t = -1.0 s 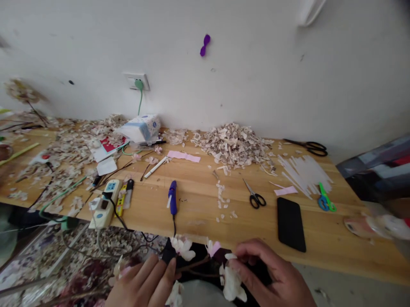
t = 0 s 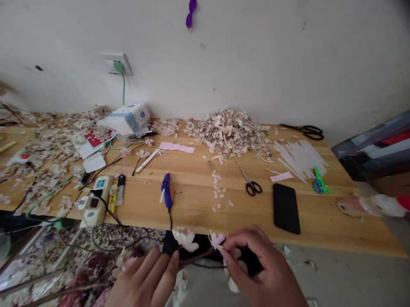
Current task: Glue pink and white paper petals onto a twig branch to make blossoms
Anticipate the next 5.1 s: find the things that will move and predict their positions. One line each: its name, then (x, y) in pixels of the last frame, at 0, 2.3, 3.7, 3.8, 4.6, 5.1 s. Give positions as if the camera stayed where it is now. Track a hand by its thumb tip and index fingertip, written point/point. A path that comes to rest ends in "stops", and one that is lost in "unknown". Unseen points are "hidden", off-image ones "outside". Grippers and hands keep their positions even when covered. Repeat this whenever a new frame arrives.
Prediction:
twig branch with paper blossoms: (183, 263) (115, 266) (150, 240) stops
blue hot glue gun: (167, 190) (169, 193) (191, 243) stops
left hand: (168, 283)/(178, 260) (114, 261)/(110, 279) (152, 240)/(152, 259) (152, 240)/(152, 259) (153, 242)/(152, 262) (153, 243)/(151, 265)
right hand: (229, 249)/(227, 254) (164, 198)/(169, 194) (191, 252)/(190, 250) (191, 251)/(190, 251) (188, 254)/(191, 257) (189, 253)/(190, 256)

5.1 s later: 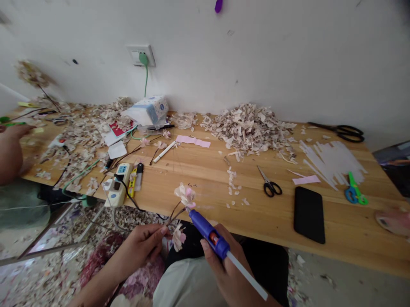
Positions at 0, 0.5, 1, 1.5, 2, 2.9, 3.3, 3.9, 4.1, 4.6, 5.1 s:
twig branch with paper blossoms: (168, 224) (169, 225) (168, 223) (157, 219) (96, 220) (135, 203) (142, 203) (138, 205) (139, 204) (138, 201) (167, 208)
blue hot glue gun: (209, 233) (209, 234) (207, 234) (211, 236) (183, 178) (186, 184) stops
small white paper petal: hidden hidden hidden hidden hidden hidden hidden (218, 183) (218, 183) (218, 184) (224, 198)
left hand: (170, 227)/(167, 247) (171, 227)/(166, 248) (171, 226)/(167, 245) (156, 222)/(152, 241) (99, 226)/(88, 260) (135, 204)/(127, 229) (145, 204)/(139, 228) (138, 207)/(132, 230) (139, 206)/(131, 230) (138, 203)/(134, 224) (166, 208)/(164, 226)
right hand: (205, 241)/(205, 244) (204, 242)/(206, 245) (204, 244)/(207, 245) (208, 242)/(208, 241) (178, 185)/(181, 180) (227, 173)/(229, 170) (226, 174)/(228, 172) (224, 206)/(218, 200) (222, 187)/(219, 183) (216, 184)/(218, 180) (227, 198)/(223, 198)

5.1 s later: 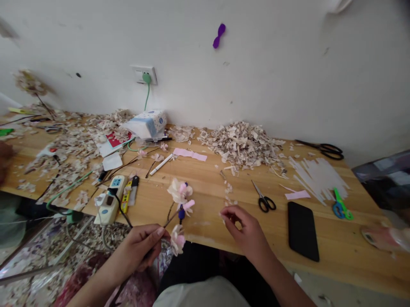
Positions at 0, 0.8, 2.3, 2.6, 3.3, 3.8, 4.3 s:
twig branch with paper blossoms: (165, 227) (189, 234) (202, 245) (203, 245) (202, 245) (202, 247) (201, 249)
small white paper petal: (222, 216) (234, 230) (229, 235) stops
left hand: (165, 227)/(161, 247) (194, 234)/(192, 251) (205, 246)/(203, 267) (205, 247)/(204, 267) (205, 247)/(204, 266) (204, 247)/(203, 267) (202, 250)/(202, 272)
right hand: (225, 216)/(221, 215) (235, 230)/(233, 229) (236, 242)/(228, 236) (235, 245)/(227, 235) (232, 243)/(226, 233) (231, 244)/(224, 233) (239, 246)/(230, 236)

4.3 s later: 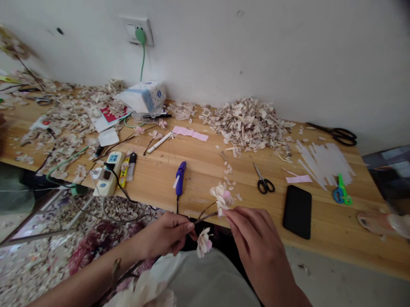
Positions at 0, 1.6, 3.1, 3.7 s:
twig branch with paper blossoms: (195, 223) (144, 221) (164, 215) (166, 214)
blue hot glue gun: (180, 177) (180, 177) (209, 227) (209, 221)
left hand: (195, 224)/(195, 243) (144, 217)/(142, 236) (165, 216)/(161, 236) (166, 216)/(163, 235)
right hand: (233, 221)/(225, 212) (216, 201)/(213, 197) (206, 234)/(208, 228) (207, 227)/(208, 225)

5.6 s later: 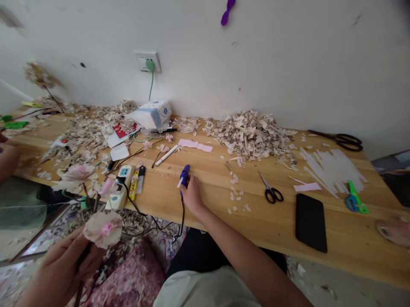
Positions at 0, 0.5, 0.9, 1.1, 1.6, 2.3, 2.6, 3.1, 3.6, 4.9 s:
twig branch with paper blossoms: (93, 230) (118, 227) (135, 225) (145, 224) (149, 225) (153, 223) (154, 223) (166, 222) (179, 224) (203, 230)
small white paper petal: hidden hidden hidden hidden (224, 190) (214, 186) (214, 186) (219, 196) (228, 215) (224, 216)
right hand: (179, 180)/(183, 175) (230, 188)/(230, 187) (228, 184)/(229, 180) (230, 184)/(230, 182) (228, 187)/(230, 188) (218, 186)/(220, 182) (211, 185)/(213, 180) (216, 194)/(216, 196) (230, 212)/(226, 210) (229, 221)/(229, 222)

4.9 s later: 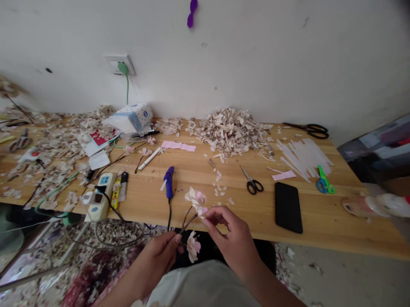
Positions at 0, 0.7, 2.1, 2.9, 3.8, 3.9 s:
twig branch with paper blossoms: (183, 230) (183, 231) (184, 234) (184, 234) (181, 245) hidden
left hand: (186, 232)/(182, 254) (186, 234)/(183, 255) (186, 235)/(184, 257) (186, 236)/(184, 258) (176, 249)/(175, 270) unknown
right hand: (206, 218)/(206, 219) (207, 219)/(206, 220) (209, 221)/(207, 218) (207, 222)/(206, 218) (210, 248)/(212, 242) (210, 247)/(210, 243)

